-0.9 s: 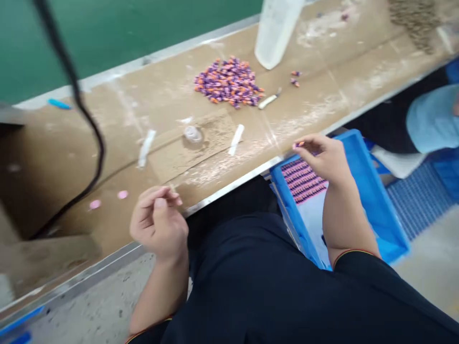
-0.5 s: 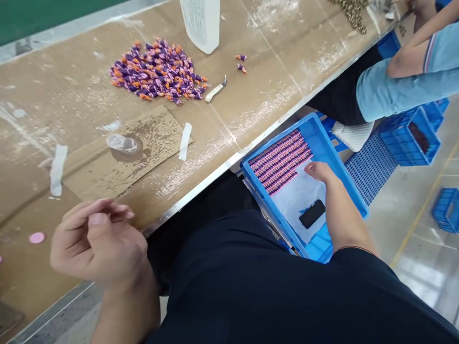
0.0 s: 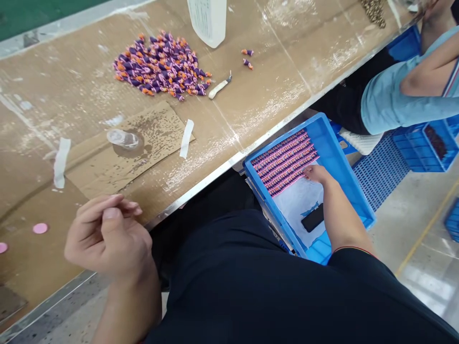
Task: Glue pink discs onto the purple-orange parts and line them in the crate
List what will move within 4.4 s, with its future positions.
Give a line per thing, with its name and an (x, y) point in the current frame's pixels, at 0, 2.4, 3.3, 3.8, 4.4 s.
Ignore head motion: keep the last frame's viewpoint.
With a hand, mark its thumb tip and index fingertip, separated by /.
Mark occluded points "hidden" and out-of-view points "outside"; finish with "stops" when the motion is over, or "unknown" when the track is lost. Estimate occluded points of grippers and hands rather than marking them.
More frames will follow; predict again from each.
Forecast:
pink disc: hidden outside (56, 229) (67, 233) (46, 244)
purple-orange part: hidden (121, 143) (71, 230) (68, 239) (66, 238)
left hand: (122, 210)/(119, 199) outside (29, 237)/(74, 224) (83, 238)/(72, 235) (18, 262)/(65, 237)
right hand: (300, 173)/(304, 177) (118, 142)/(127, 143) (82, 225)/(64, 235) (71, 237)/(68, 237) (61, 246)/(73, 232)

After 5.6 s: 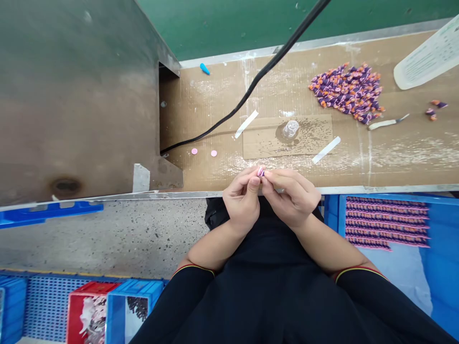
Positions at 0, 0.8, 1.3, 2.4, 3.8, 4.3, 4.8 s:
pink disc: (260, 173) (287, 171) (441, 235) hidden hidden hidden hidden
purple-orange part: (262, 176) (289, 170) (443, 234) hidden hidden hidden hidden
purple-orange part: hidden hidden hidden hidden (350, 109) (311, 127) (290, 126)
left hand: (257, 178)/(261, 173) (191, 191)/(198, 200) unknown
right hand: (260, 178)/(258, 179) (289, 172)/(282, 172) (437, 231)/(438, 232) (426, 244)/(424, 251) (342, 100)/(356, 109) (312, 128)/(308, 129) (295, 125)/(289, 130)

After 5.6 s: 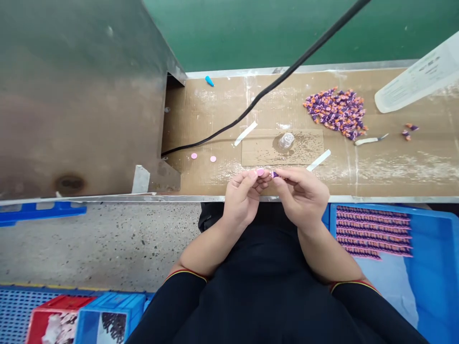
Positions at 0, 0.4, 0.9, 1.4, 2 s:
pink disc: (260, 172) (267, 176) (258, 180) (259, 178) (262, 181)
purple-orange part: (275, 175) (282, 181) (282, 181) (263, 182) (265, 184)
left hand: (258, 171)/(261, 175) (267, 180)/(269, 176) (259, 183)/(259, 180) (258, 180)/(258, 176) (260, 186)/(261, 180)
right hand: (275, 178)/(271, 176) (283, 183)/(282, 180) (281, 183)/(279, 180) (266, 185)/(264, 185) (267, 186)/(264, 187)

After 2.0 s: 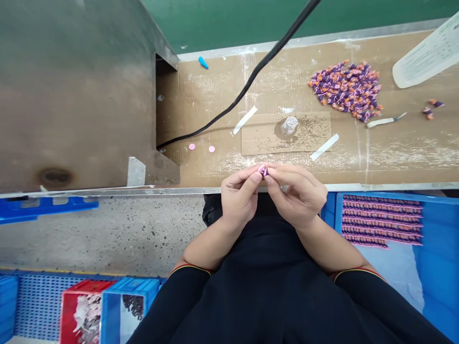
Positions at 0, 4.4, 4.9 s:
right hand: (267, 175)/(264, 176) (318, 93)/(317, 97) (299, 115)/(295, 120)

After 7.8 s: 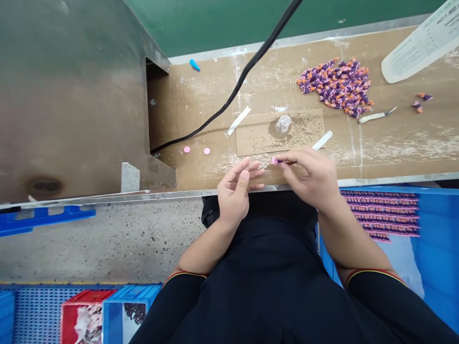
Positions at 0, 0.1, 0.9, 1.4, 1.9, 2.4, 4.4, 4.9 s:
pink disc: (275, 161) (284, 165) (277, 164) (273, 163) (458, 186) hidden hidden hidden
purple-orange part: (278, 161) (287, 164) (270, 160) (273, 161) outside hidden hidden hidden
left hand: (248, 170)/(250, 160) (241, 170)/(244, 161) (255, 171)/(261, 167) (264, 169)/(266, 164) (265, 163)/(263, 159) (263, 166)/(266, 155) (63, 163)/(80, 151) (19, 144)/(22, 151)
right hand: (280, 164)/(272, 164) (285, 161)/(279, 167) (269, 159)/(272, 161) (273, 166)/(274, 159) (444, 191)/(444, 189) (390, 230)/(395, 235) unknown

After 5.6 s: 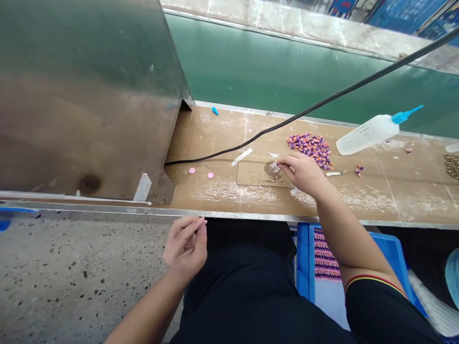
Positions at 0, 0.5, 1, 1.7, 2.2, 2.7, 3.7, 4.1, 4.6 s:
pink disc: (204, 222) (237, 194) (248, 193) (250, 193) (253, 198) (255, 200) (271, 196) (270, 197) hidden
purple-orange part: (276, 164) (280, 165) (259, 200) (260, 198) (255, 200) (257, 202) (271, 195) (270, 197) hidden
left hand: (202, 226)/(205, 221) (240, 195)/(238, 188) (253, 194)/(251, 193) (254, 195)/(252, 194) (255, 199)/(252, 197) (255, 203)/(257, 200) (231, 201)/(232, 196) (238, 199)/(240, 197) (270, 199)/(273, 196)
right hand: (279, 165)/(274, 167) (281, 168)/(277, 169) (263, 200)/(258, 201) (261, 202)/(261, 198) (259, 202)/(257, 201) (258, 206)/(258, 204) (277, 196)/(264, 186) (270, 196)/(267, 198) (378, 258)/(379, 262)

